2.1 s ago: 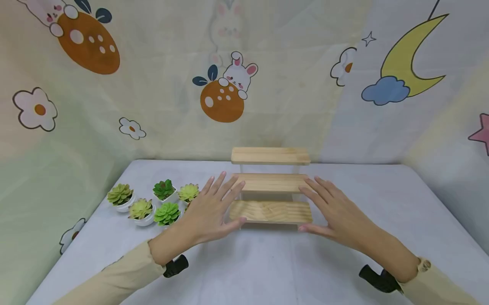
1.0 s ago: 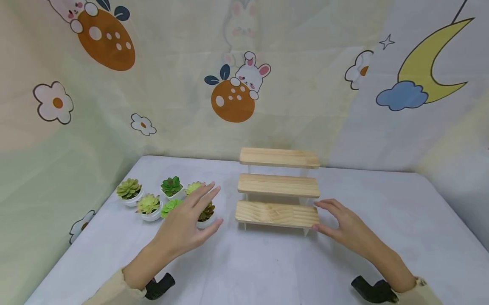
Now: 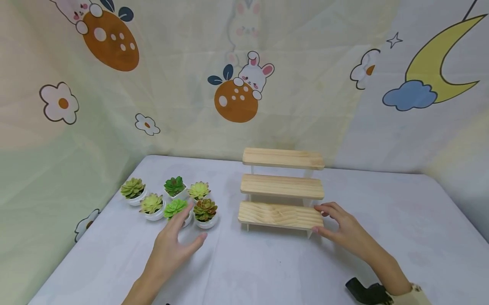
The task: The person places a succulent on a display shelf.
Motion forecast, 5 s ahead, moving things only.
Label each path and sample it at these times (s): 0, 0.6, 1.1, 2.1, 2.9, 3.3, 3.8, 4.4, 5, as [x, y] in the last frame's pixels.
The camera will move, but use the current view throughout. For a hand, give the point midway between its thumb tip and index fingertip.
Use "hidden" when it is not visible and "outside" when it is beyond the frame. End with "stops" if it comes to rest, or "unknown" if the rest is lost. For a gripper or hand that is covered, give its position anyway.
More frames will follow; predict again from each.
red-green succulent in round white pot: [206, 213] [206, 213] [206, 213] [214, 215] [214, 215] [214, 215] [213, 213] [226, 208] [264, 207]
left hand: [201, 219] [205, 219] [207, 216] [211, 217] [214, 218] [214, 219] [214, 215] [225, 212] [264, 211]

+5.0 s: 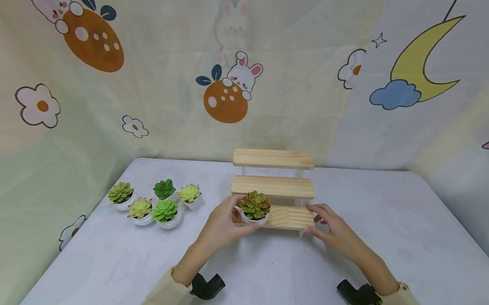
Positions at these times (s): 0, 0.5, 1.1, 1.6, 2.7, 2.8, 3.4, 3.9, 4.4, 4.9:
red-green succulent in round white pot: [255, 208] [278, 211] [289, 209] stops
left hand: [255, 213] [278, 216] [287, 214] [290, 213] [255, 201] [247, 198] [195, 200] [169, 207] [164, 209] [162, 210]

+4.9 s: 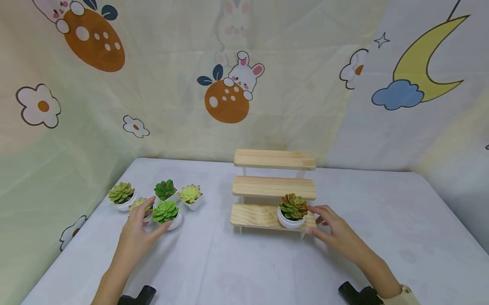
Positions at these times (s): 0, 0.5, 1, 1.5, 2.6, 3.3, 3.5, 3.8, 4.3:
bright green succulent in round white pot: [167, 214] [167, 214] [167, 214] [169, 217] [174, 215] [208, 215] [220, 213] [236, 210] [252, 210]
left hand: [163, 210] [166, 211] [167, 213] [169, 217] [176, 220] [211, 217] [221, 217] [237, 214] [255, 213]

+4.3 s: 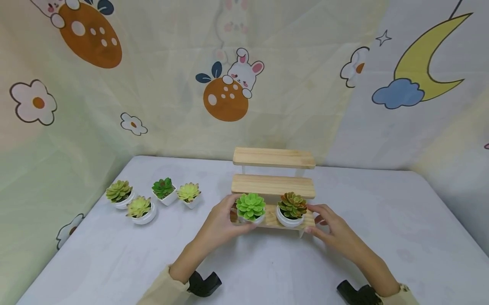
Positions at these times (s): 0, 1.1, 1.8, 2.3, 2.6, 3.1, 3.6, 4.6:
left hand: [253, 212] [258, 212] [253, 211] [232, 198] [216, 188] [197, 183] [192, 186] [192, 189]

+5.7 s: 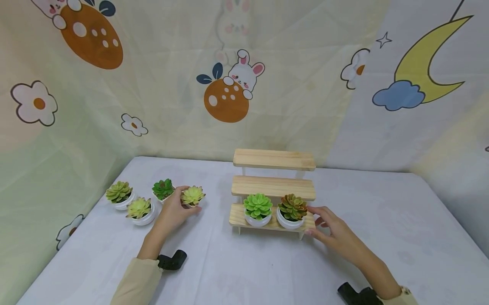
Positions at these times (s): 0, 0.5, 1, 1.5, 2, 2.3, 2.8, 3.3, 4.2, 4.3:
pale yellow-green succulent in square white pot: [193, 197] [193, 198] [195, 197] [198, 192] [204, 180] [220, 176] [259, 176] [276, 179] [288, 178] [290, 177]
left hand: [194, 198] [192, 201] [192, 199] [196, 194] [203, 183] [221, 178] [258, 177] [273, 179] [287, 176] [289, 176]

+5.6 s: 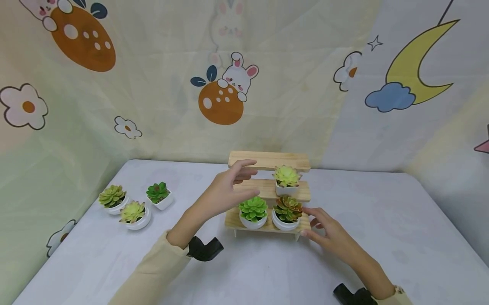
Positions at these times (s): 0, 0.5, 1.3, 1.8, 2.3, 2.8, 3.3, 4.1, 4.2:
left hand: [259, 177] [212, 185] [153, 199] [134, 206] [128, 210] [128, 211] [132, 211] [135, 216] [135, 216]

